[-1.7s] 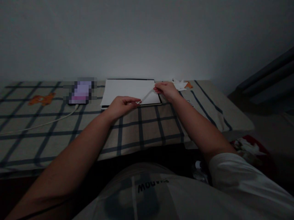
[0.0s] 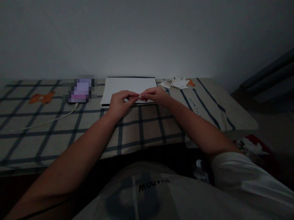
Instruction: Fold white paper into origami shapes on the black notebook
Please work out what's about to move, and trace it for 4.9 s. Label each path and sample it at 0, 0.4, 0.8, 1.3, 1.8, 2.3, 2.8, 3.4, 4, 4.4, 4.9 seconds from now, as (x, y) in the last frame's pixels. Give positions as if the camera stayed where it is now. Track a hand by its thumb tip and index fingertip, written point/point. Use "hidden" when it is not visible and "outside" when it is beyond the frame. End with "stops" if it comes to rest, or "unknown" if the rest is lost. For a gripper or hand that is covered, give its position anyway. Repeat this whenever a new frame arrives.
right hand: (138, 96)/(140, 100) (139, 96)/(140, 101) (139, 96)/(140, 101) (139, 98)/(138, 100) (139, 98)/(139, 101) (142, 89)/(143, 93) (143, 88)/(143, 93) (143, 91)/(143, 94) (141, 94)/(138, 96) (140, 98)/(136, 100) (139, 100)/(134, 100)

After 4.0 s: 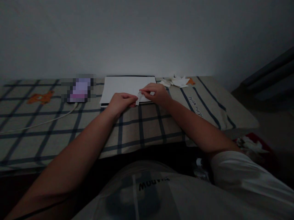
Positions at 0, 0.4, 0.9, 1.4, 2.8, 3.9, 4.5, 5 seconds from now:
small folded white paper strip: (140, 97) (139, 98) (138, 97) (139, 95) (139, 96) (139, 97) (141, 93) (161, 83)
left hand: (139, 99)/(137, 100) (136, 96)/(134, 96) (135, 95)/(135, 94) (138, 94)/(136, 94) (139, 98)/(137, 101) (137, 98)/(136, 101) (134, 94)/(134, 96) (133, 96)/(135, 97)
right hand: (140, 93)/(138, 95) (139, 97)/(136, 99) (138, 99)/(134, 99) (139, 93)/(136, 95) (139, 95)/(139, 97) (141, 94)/(142, 96) (145, 91)/(145, 92) (165, 84)/(164, 84)

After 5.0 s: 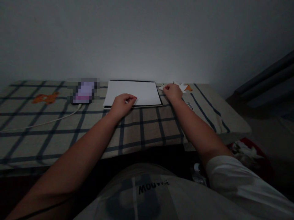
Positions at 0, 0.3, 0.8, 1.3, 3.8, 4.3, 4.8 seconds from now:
white lined paper sheet: (132, 93) (132, 93) (132, 93) (132, 93) (131, 93) (132, 93) (130, 87)
left hand: (135, 99)/(136, 100) (135, 99)/(136, 101) (136, 102)/(136, 101) (136, 106)/(135, 101) (131, 94)/(108, 72) (135, 99)/(118, 76) (116, 80)/(111, 78)
right hand: (165, 89)/(164, 89) (165, 89)/(165, 90) (163, 89)/(163, 90) (148, 109)/(143, 101) (145, 96)/(147, 98) (145, 96)/(148, 95) (160, 75)/(159, 87)

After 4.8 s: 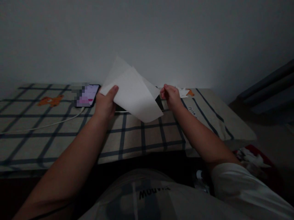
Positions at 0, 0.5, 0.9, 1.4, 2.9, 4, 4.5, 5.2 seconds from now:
white lined paper sheet: (132, 92) (140, 118) (141, 116) (143, 112) (143, 111) stops
left hand: (119, 84)/(114, 83) (134, 102)/(135, 100) (134, 98)/(133, 99) (133, 99)/(130, 98) (131, 95)/(126, 98) (129, 93)/(127, 94) (127, 91)/(125, 94) (124, 92)/(124, 94)
right hand: (162, 80)/(161, 92) (146, 97)/(152, 102) (146, 101)/(149, 102) (147, 95)/(154, 101) stops

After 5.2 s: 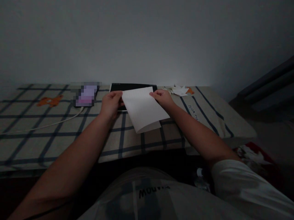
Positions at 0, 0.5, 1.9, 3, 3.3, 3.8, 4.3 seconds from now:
white lined paper sheet: (144, 108) (143, 106) (140, 103) (141, 103) stops
left hand: (123, 91)/(123, 93) (131, 96)/(128, 99) (127, 97)/(125, 98) (129, 96)/(124, 99) (130, 97)/(124, 100) (127, 95)/(124, 96) (126, 93)/(122, 95)

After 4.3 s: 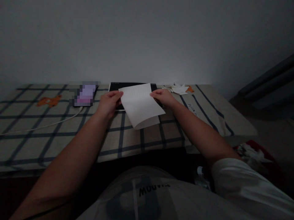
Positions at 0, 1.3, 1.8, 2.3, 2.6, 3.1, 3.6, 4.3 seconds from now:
white lined paper sheet: (141, 104) (141, 102) (140, 99) (140, 98) (139, 98) (134, 91) stops
left hand: (125, 92)/(121, 94) (128, 94)/(127, 96) (129, 96)/(126, 99) (130, 98)/(127, 100) (128, 96)/(126, 99) (122, 92)/(121, 94) (126, 93)/(123, 96) (123, 94)/(122, 96)
right hand: (148, 95)/(150, 97) (150, 93)/(152, 95) (150, 92)/(152, 95) (150, 91)/(153, 94) (149, 88)/(152, 93) (146, 96)/(150, 97) (147, 93)/(151, 95) (147, 97)/(149, 98)

